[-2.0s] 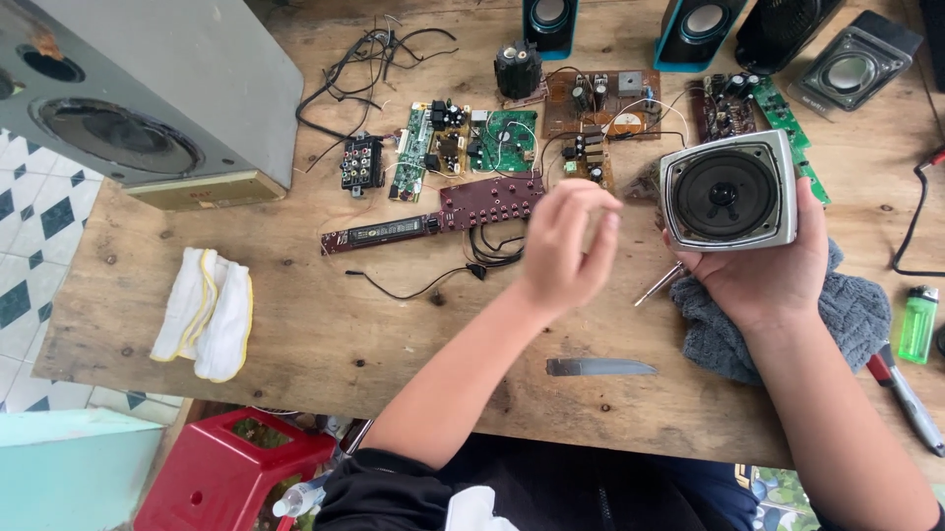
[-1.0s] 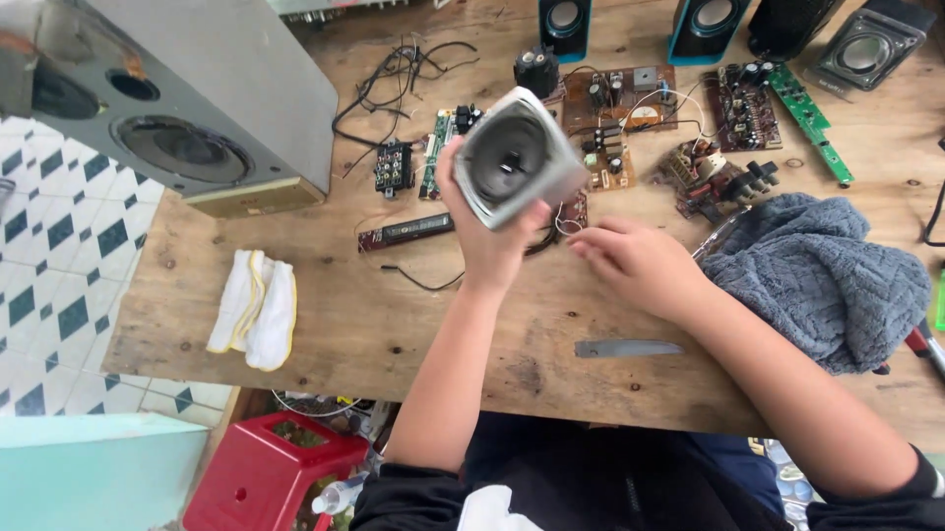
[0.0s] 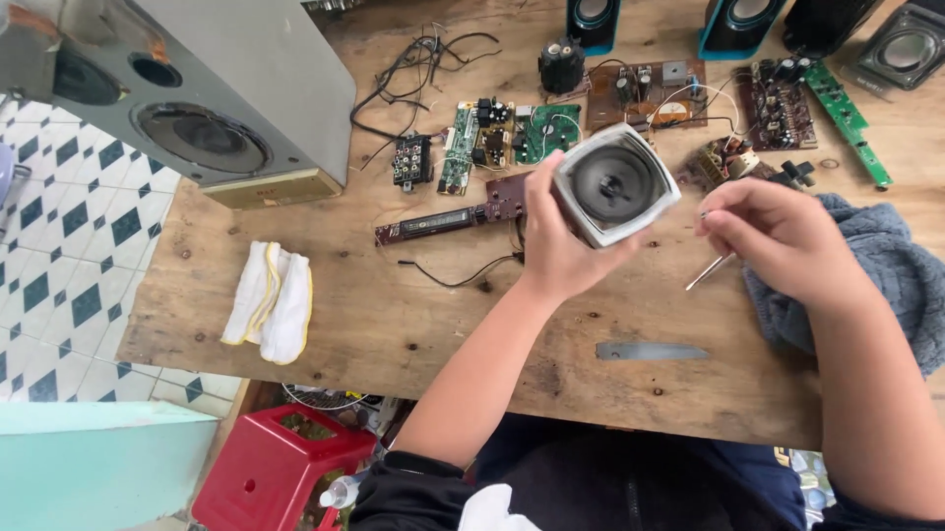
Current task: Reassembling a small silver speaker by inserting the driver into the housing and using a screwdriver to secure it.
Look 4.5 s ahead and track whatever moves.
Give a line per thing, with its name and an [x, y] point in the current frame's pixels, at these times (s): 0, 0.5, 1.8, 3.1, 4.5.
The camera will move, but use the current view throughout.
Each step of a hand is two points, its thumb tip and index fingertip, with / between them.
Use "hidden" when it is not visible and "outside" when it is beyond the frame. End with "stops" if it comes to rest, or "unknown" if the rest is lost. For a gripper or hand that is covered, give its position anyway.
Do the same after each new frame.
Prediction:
small silver speaker: [614, 186] [673, 235] [677, 258] [676, 237] [686, 264]
left hand: [648, 245]/[569, 164] [672, 293]/[645, 186] [675, 317]/[652, 202] [673, 298]/[644, 186] [689, 322]/[673, 208]
right hand: [696, 224]/[692, 224] [702, 235]/[692, 217] [694, 262]/[667, 247] [752, 209]/[737, 206] [673, 229]/[692, 235]

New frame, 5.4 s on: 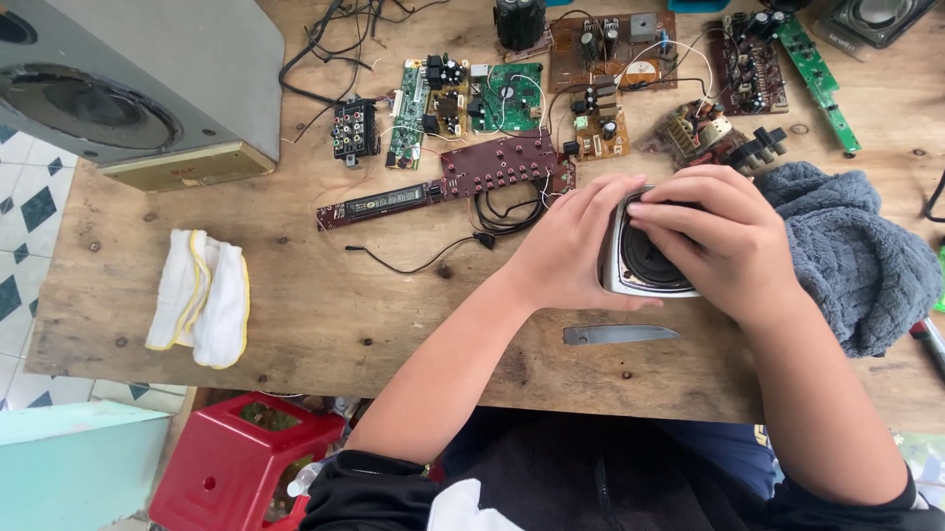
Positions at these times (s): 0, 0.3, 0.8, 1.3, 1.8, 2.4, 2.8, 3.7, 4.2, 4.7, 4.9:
small silver speaker: [650, 245] [643, 241] [642, 240] [639, 240] [644, 238] [619, 180] [607, 160] [639, 195] [652, 213] [656, 229] [654, 229]
clear-handled screwdriver: hidden hidden hidden hidden hidden [713, 207] [706, 230] [785, 131] [815, 134] [779, 206] [752, 221]
left hand: [655, 306]/[640, 180] [654, 304]/[635, 177] [653, 303]/[634, 179] [652, 301]/[634, 179] [648, 301]/[630, 177] [629, 233]/[579, 133] [626, 218]/[565, 125] [645, 261]/[601, 147] [647, 280]/[617, 166] [643, 291]/[628, 168] [645, 292]/[629, 169]
right hand: [644, 212]/[640, 211] [638, 214]/[643, 215] [635, 211]/[639, 213] [638, 208]/[639, 206] [647, 204]/[637, 201] [603, 286]/[631, 290] [702, 262]/[686, 239] [797, 129]/[784, 117] [745, 174]/[717, 170] [714, 214]/[706, 196] [695, 222]/[686, 201]

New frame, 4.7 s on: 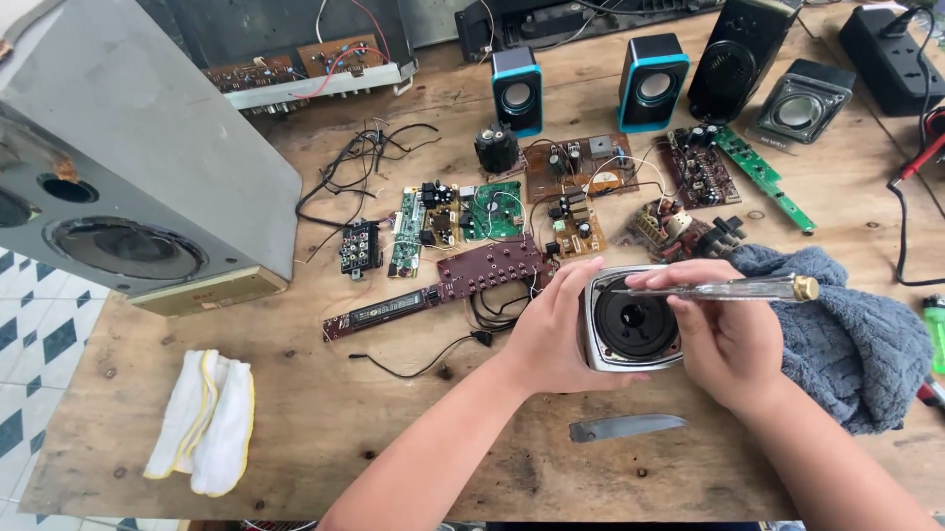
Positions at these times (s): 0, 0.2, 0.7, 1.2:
clear-handled screwdriver: [723, 291] [704, 305] [681, 316] [672, 312]
left hand: [635, 378]/[600, 265] [638, 379]/[600, 266] [637, 382]/[602, 269] [619, 395]/[599, 266]
right hand: [681, 300]/[671, 284] [666, 309]/[654, 290] [651, 315]/[681, 285] [628, 309]/[630, 291]

